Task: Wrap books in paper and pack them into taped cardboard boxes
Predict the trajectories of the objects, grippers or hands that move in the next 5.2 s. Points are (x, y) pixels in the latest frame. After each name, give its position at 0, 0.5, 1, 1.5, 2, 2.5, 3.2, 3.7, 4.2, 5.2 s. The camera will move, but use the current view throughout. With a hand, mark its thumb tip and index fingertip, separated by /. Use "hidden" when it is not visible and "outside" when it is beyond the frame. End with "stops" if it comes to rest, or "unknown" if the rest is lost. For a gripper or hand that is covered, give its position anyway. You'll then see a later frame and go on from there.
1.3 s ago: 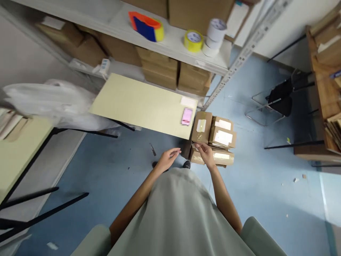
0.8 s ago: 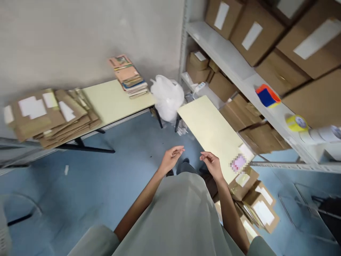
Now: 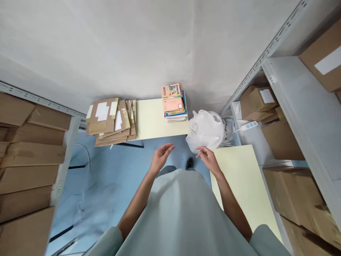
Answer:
small pink picture book: (172, 90) (172, 90) (169, 90) (163, 91) (179, 99) (232, 160) (262, 183) (266, 188) (266, 179) (254, 182)
left hand: (172, 146)/(173, 145) (162, 121)/(163, 122) (163, 97)/(159, 99) (158, 91)/(156, 94) (172, 83)/(174, 88) (248, 152)/(240, 148) (282, 199)/(268, 186) (272, 196)/(263, 186) (269, 194)/(270, 189) (262, 187)/(258, 175)
right hand: (198, 152)/(195, 150) (188, 128)/(187, 126) (178, 118)/(180, 118) (177, 120)/(179, 120) (188, 122)/(191, 123) (239, 174)/(231, 175) (257, 198)/(257, 192) (284, 212)/(269, 200) (273, 198)/(266, 186) (279, 208)/(272, 200)

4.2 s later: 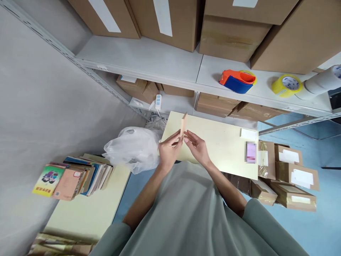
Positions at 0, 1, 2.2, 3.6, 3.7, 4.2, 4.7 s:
small pink picture book: (184, 127) (184, 136) (179, 143) (188, 150) (187, 149) (176, 125) (176, 125)
left hand: (185, 138)/(185, 133) (176, 142)/(173, 134) (170, 141)/(168, 147) (183, 153)/(182, 149) (180, 152)/(181, 147) (160, 134)/(160, 128) (115, 143)/(106, 142)
right hand: (186, 138)/(184, 132) (191, 140)/(193, 136) (189, 141)/(192, 147) (191, 150)/(194, 150) (189, 148)/(192, 149) (180, 135)/(182, 134) (157, 141)/(163, 141)

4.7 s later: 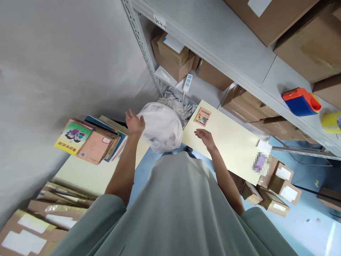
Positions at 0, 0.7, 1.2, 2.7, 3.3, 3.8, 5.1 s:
translucent white wrapping sheet: (160, 124) (158, 118) (175, 120) (221, 141) stops
left hand: (145, 117)/(134, 111) (155, 89)/(156, 100) (171, 97)/(176, 104) (219, 126)/(217, 126) (225, 147)/(222, 135) (217, 143)/(212, 131) (204, 121)/(199, 114)
right hand: (196, 131)/(196, 131) (162, 114)/(171, 112) (193, 111)/(189, 113) (238, 161)/(237, 163) (227, 144)/(230, 138) (234, 153)/(239, 147) (221, 145)/(228, 139)

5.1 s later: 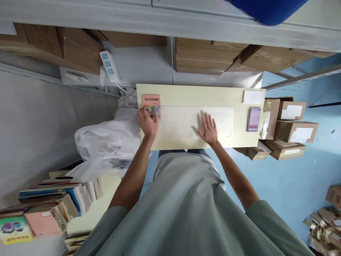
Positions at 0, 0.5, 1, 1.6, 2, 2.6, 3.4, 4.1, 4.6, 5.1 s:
small pink picture book: (151, 105) (152, 106) (158, 101) (217, 123) (214, 123) (214, 123) (213, 122) (212, 120) (211, 122) (202, 124)
left hand: (158, 113)/(147, 106) (149, 111)/(145, 110) (155, 104)/(151, 106) (212, 124)/(209, 125) (208, 124)/(206, 124) (208, 124)/(206, 123) (208, 127)/(207, 123) (220, 128)/(209, 122) (212, 129)/(211, 129) (202, 134)/(201, 137)
right hand: (196, 129)/(202, 116) (174, 133)/(176, 120) (181, 128)/(182, 116) (223, 130)/(220, 133) (223, 130)/(221, 132) (230, 128)/(229, 131) (218, 123)/(215, 118) (219, 115)/(217, 109) (217, 117)/(212, 114) (203, 111)/(206, 112)

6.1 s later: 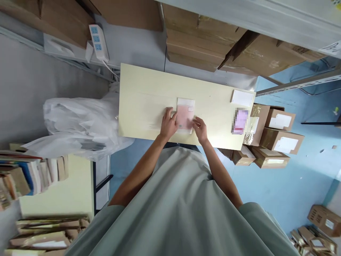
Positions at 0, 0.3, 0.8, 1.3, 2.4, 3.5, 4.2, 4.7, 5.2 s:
small pink picture book: (185, 117) (192, 117) (176, 115) (175, 117) (178, 118) (141, 96) stops
translucent white wrapping sheet: (170, 114) (179, 115) (169, 116) (169, 116) (177, 117) (140, 94) stops
left hand: (175, 122)/(178, 113) (183, 124)/(186, 113) (165, 124)/(166, 114) (167, 124)/(168, 115) (162, 125)/(164, 115) (132, 109)/(138, 98) (111, 128)/(116, 125) (61, 218)/(68, 212) outside
right hand: (192, 120)/(194, 117) (199, 120)/(200, 119) (169, 122)/(166, 117) (185, 121)/(185, 117) (168, 120)/(168, 116) (152, 107)/(152, 103) (115, 118)/(126, 116) (61, 205)/(76, 188) outside/(58, 248)

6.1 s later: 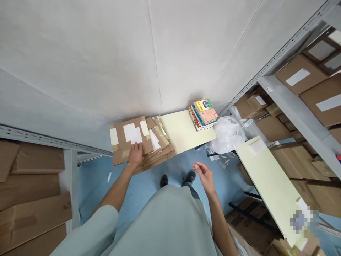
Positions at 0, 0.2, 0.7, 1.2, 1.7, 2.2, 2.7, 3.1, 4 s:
foldable cardboard box with white labels: (131, 139) (129, 137) (128, 135) (223, 159) (281, 182) (298, 183) (310, 179) (307, 179) (302, 174)
left hand: (141, 156)/(140, 143) (132, 149)/(137, 140) (109, 137)/(112, 132) (215, 148)/(208, 142) (278, 169)/(263, 160) (289, 171)/(276, 164) (291, 171)/(291, 166) (293, 164)/(285, 162) (296, 160)/(281, 160)
right hand: (196, 165)/(194, 163) (194, 167)/(192, 165) (187, 152)/(186, 147) (242, 169)/(240, 160) (295, 200)/(290, 196) (305, 200)/(303, 201) (318, 194)/(308, 191) (326, 195)/(311, 189) (306, 183)/(300, 180)

